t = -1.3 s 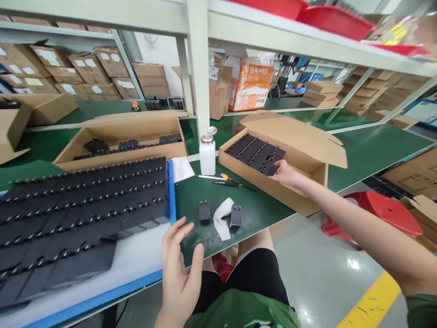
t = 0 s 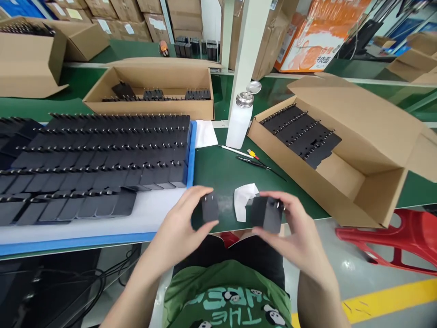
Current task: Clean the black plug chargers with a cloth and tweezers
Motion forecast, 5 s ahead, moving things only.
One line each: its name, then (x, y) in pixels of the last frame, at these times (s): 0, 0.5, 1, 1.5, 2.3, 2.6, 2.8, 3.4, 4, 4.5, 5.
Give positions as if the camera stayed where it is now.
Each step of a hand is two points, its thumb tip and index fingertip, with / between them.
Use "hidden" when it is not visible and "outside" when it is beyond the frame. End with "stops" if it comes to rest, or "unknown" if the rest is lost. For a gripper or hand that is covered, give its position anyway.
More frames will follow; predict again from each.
black plug charger: (210, 208) (213, 215) (214, 217) (214, 217) (214, 218) (215, 218) (215, 218) (214, 216) (214, 215) (215, 220) (215, 221)
black plug charger: (268, 214) (227, 210) (226, 210) (227, 210) (227, 210) (227, 210) (227, 210) (226, 207) (226, 208) (224, 211) (226, 212)
black tweezers: (251, 161) (249, 160) (285, 177) (268, 197) (267, 197) (266, 196) (266, 196) (275, 201) (261, 227) (267, 243) (263, 247)
left hand: (214, 214)/(215, 191) (224, 229)/(223, 185) (230, 223)/(227, 192) (231, 221)/(227, 193) (231, 222)/(226, 193) (232, 222)/(227, 193) (231, 222)/(226, 195) (229, 224)/(237, 202) (229, 221)/(226, 189) (228, 219)/(225, 193) (227, 218)/(224, 196)
right hand: (251, 223)/(261, 193) (258, 169)/(253, 164) (269, 178)/(272, 177) (251, 203)/(257, 197) (249, 205)/(254, 195) (250, 204)/(254, 193) (249, 203)/(255, 195) (267, 206)/(266, 202) (257, 228)/(247, 227) (251, 244)/(250, 230) (248, 248)/(242, 225)

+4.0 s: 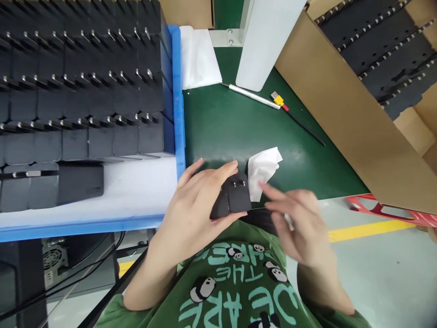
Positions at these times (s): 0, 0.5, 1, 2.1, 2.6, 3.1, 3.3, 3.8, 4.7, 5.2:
black plug charger: (220, 202) (221, 210) (221, 210) (220, 209) (219, 209) (218, 203) (220, 212) stops
black tweezers: (288, 220) (307, 259) (301, 265) (301, 268) (303, 266) (307, 260) (322, 242) (315, 257) stops
left hand: (241, 208)/(240, 167) (240, 206)/(238, 172) (238, 205)/(235, 175) (239, 205)/(234, 175) (238, 207)/(235, 175) (234, 205)/(244, 173) (234, 205)/(243, 183) stops
right hand: (281, 219)/(268, 220) (274, 244)/(280, 236) (266, 243)/(270, 233) (269, 242)/(266, 237) (267, 242)/(265, 237) (270, 237)/(272, 230) (284, 227)/(288, 223) (270, 235)/(280, 230) stops

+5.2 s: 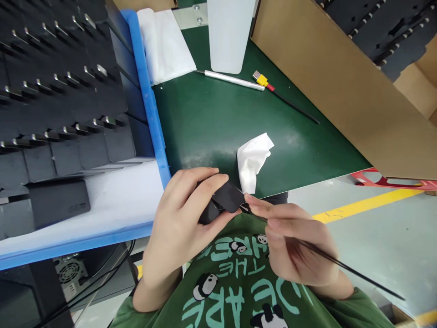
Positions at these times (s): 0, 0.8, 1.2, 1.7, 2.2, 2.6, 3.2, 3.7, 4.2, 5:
black tweezers: (313, 248) (314, 248) (314, 246) (313, 250) (314, 247) (314, 253) (315, 249) (319, 257) (320, 259) (318, 255)

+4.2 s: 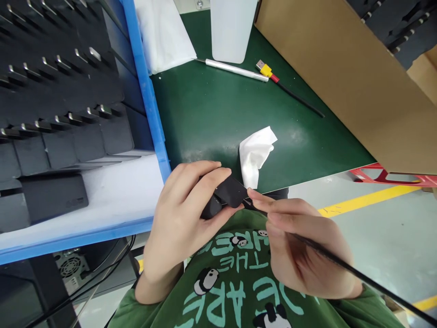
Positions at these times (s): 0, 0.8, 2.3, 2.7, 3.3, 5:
black tweezers: (328, 254) (326, 250) (333, 249) (372, 237) (276, 187) (276, 187)
right hand: (268, 222)/(266, 221) (268, 223)/(266, 219) (269, 224)/(271, 219) (294, 206)/(292, 203) (242, 200)/(255, 195) (247, 194)/(258, 193)

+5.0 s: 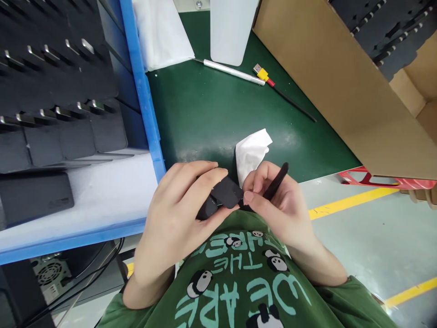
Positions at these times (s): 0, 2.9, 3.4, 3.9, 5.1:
black tweezers: (272, 189) hidden (221, 191) (327, 234) (305, 246)
left hand: (230, 197)/(230, 174) (234, 200)/(233, 189) (234, 201)/(231, 178) (228, 197)/(226, 174) (229, 198)/(232, 173)

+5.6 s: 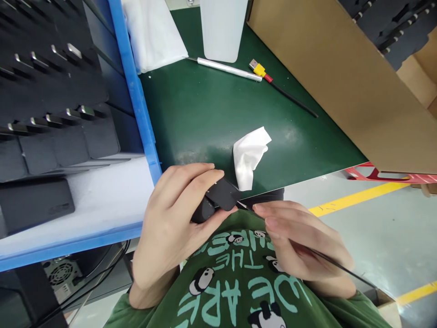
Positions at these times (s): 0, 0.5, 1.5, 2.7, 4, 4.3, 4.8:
black plug charger: (203, 210) (203, 210) (202, 210) (203, 212) (191, 204) stops
black tweezers: (306, 249) (306, 255) (307, 254) hidden (338, 224) (283, 219) (267, 212)
left hand: (227, 200)/(226, 175) (227, 200)/(226, 176) (227, 201)/(225, 176) (226, 200)/(223, 176) (209, 209)/(179, 161) (205, 208)/(195, 185) (205, 207)/(193, 185)

